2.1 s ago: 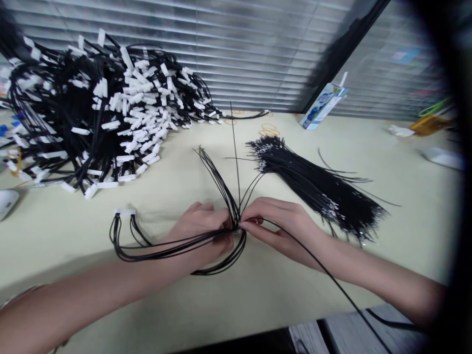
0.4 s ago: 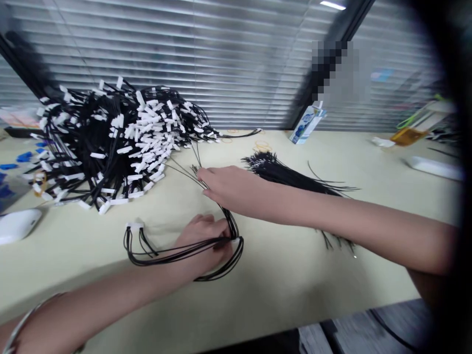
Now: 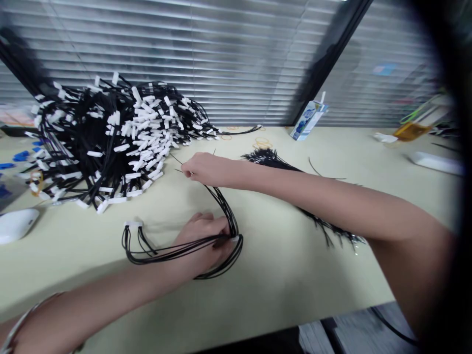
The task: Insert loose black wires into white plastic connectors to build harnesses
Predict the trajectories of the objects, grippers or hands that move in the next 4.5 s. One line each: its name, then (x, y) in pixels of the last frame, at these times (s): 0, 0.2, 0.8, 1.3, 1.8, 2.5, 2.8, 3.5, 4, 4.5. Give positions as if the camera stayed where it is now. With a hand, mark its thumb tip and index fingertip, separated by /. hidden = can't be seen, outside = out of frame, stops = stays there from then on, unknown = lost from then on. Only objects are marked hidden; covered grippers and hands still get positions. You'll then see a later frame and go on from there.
single black wire: hidden hidden hidden (302, 195) (257, 202) (271, 205) (297, 244) (288, 248) (283, 258) (286, 251)
single black wire: hidden hidden hidden hidden (255, 197) (275, 208) (297, 251) (284, 257) (278, 262) (286, 253)
right hand: (194, 172)/(192, 179) (195, 162)/(187, 168) (300, 200)/(313, 203) (302, 197)/(301, 199) (257, 227)/(254, 223) (240, 228)/(238, 227) (244, 229)/(238, 229) (245, 233)/(239, 231) stops

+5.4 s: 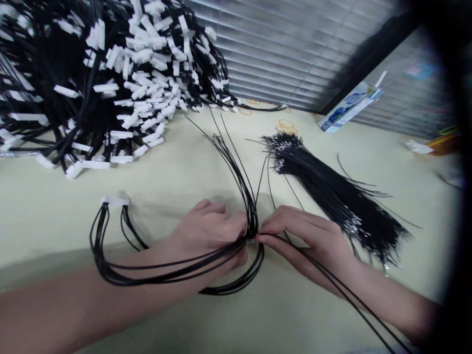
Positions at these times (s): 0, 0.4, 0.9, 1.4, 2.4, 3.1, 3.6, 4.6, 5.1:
single black wire: (339, 282) (329, 293) (330, 283) (320, 288) (272, 133) (305, 170) hidden hidden hidden
single black wire: (336, 287) (325, 295) (327, 287) (284, 307) hidden (272, 330) stops
single black wire: (271, 192) (271, 192) (271, 192) (271, 192) (271, 192) (278, 203) (292, 192) (396, 242) (371, 199)
left hand: (233, 239)/(234, 238) (232, 239)/(235, 237) (233, 241)/(235, 239) (237, 239)/(234, 239) (234, 236)/(234, 238) (236, 234)/(235, 239) (237, 232)/(236, 239) (245, 231)/(239, 235) (240, 237)/(241, 239)
right hand: (263, 239)/(264, 241) (266, 238)/(264, 243) (262, 238)/(263, 242) (260, 237)/(263, 248) (308, 78)/(299, 80) (307, 238)/(304, 243) (324, 234)/(327, 239) (283, 235)/(274, 252) (285, 221)/(286, 239)

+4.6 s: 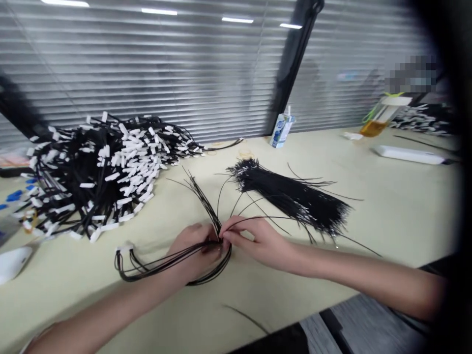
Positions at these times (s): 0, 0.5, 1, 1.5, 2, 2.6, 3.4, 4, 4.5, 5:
black wire harness with white connectors and loose ends: (222, 241) (225, 242) (225, 242) (226, 242) (226, 242) (226, 243) (224, 202) (247, 163) (238, 152) (238, 111)
single black wire: (295, 219) (275, 198) (270, 213) (278, 222) (305, 266) (283, 282) hidden hidden hidden hidden
left hand: (218, 243)/(215, 248) (217, 249)/(217, 250) (219, 248)/(217, 251) (220, 249)/(220, 251) (220, 249)/(219, 249) (219, 248)/(218, 250) (231, 209)/(218, 226) (190, 192)/(194, 189) (246, 106)/(236, 100) (243, 117)/(231, 154)
right hand: (226, 235)/(226, 248) (234, 227)/(239, 239) (234, 231)/(236, 240) (234, 233)/(229, 232) (234, 233)/(231, 235) (234, 236)/(232, 238) (235, 209)/(234, 213) (291, 144)/(283, 135) (267, 121)/(262, 117) (255, 26)/(247, 39)

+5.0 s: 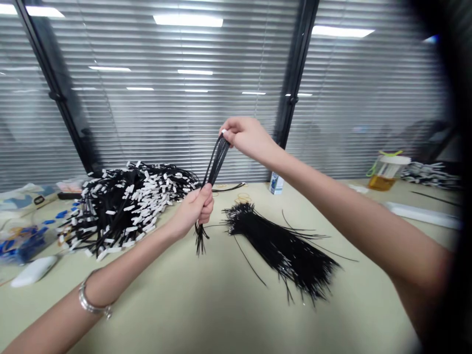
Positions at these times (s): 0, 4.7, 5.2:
black wire harness with white connectors and loose ends: (212, 177) (346, 215) (346, 215)

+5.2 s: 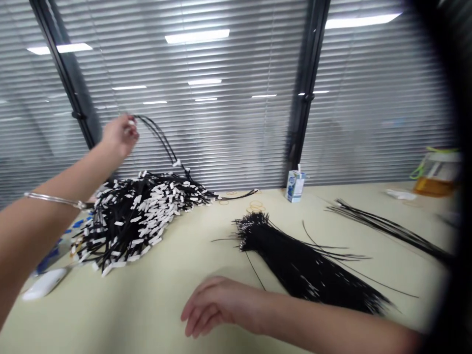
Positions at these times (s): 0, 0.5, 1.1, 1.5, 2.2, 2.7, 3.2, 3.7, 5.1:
looped black wire harness with white connectors: hidden hidden (206, 242) (175, 279) (184, 334) (186, 333) (189, 339) (186, 338) (188, 328)
single black wire: (255, 272) (255, 272) (255, 272) (255, 272) (255, 272) (255, 272) (259, 269) (230, 253) (193, 286)
right hand: (194, 304)/(186, 320) (179, 304)/(172, 308) (203, 264)/(206, 279) (213, 267)/(219, 278) (220, 284)/(230, 293) (265, 269)/(269, 276) (302, 302)/(305, 315) (265, 293)/(256, 286) (249, 334)/(238, 338)

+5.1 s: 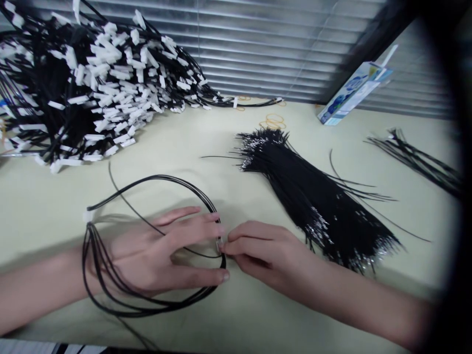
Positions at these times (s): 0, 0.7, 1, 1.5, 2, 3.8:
looped black wire harness with white connectors: (155, 246) (139, 235) (143, 240) (153, 246) (152, 243) (157, 251)
single black wire: (144, 219) (216, 194) (209, 193) (159, 223) (117, 326) (368, 205)
left hand: (199, 267)/(225, 259) (196, 252)/(210, 244) (206, 263)/(210, 256) (215, 270)/(226, 259) (191, 270)/(222, 271) (180, 317)/(232, 291)
right hand: (233, 258)/(218, 257) (239, 245)/(229, 249) (236, 247)/(229, 251) (234, 264)/(228, 272) (234, 262)/(226, 272) (375, 137)/(353, 142)

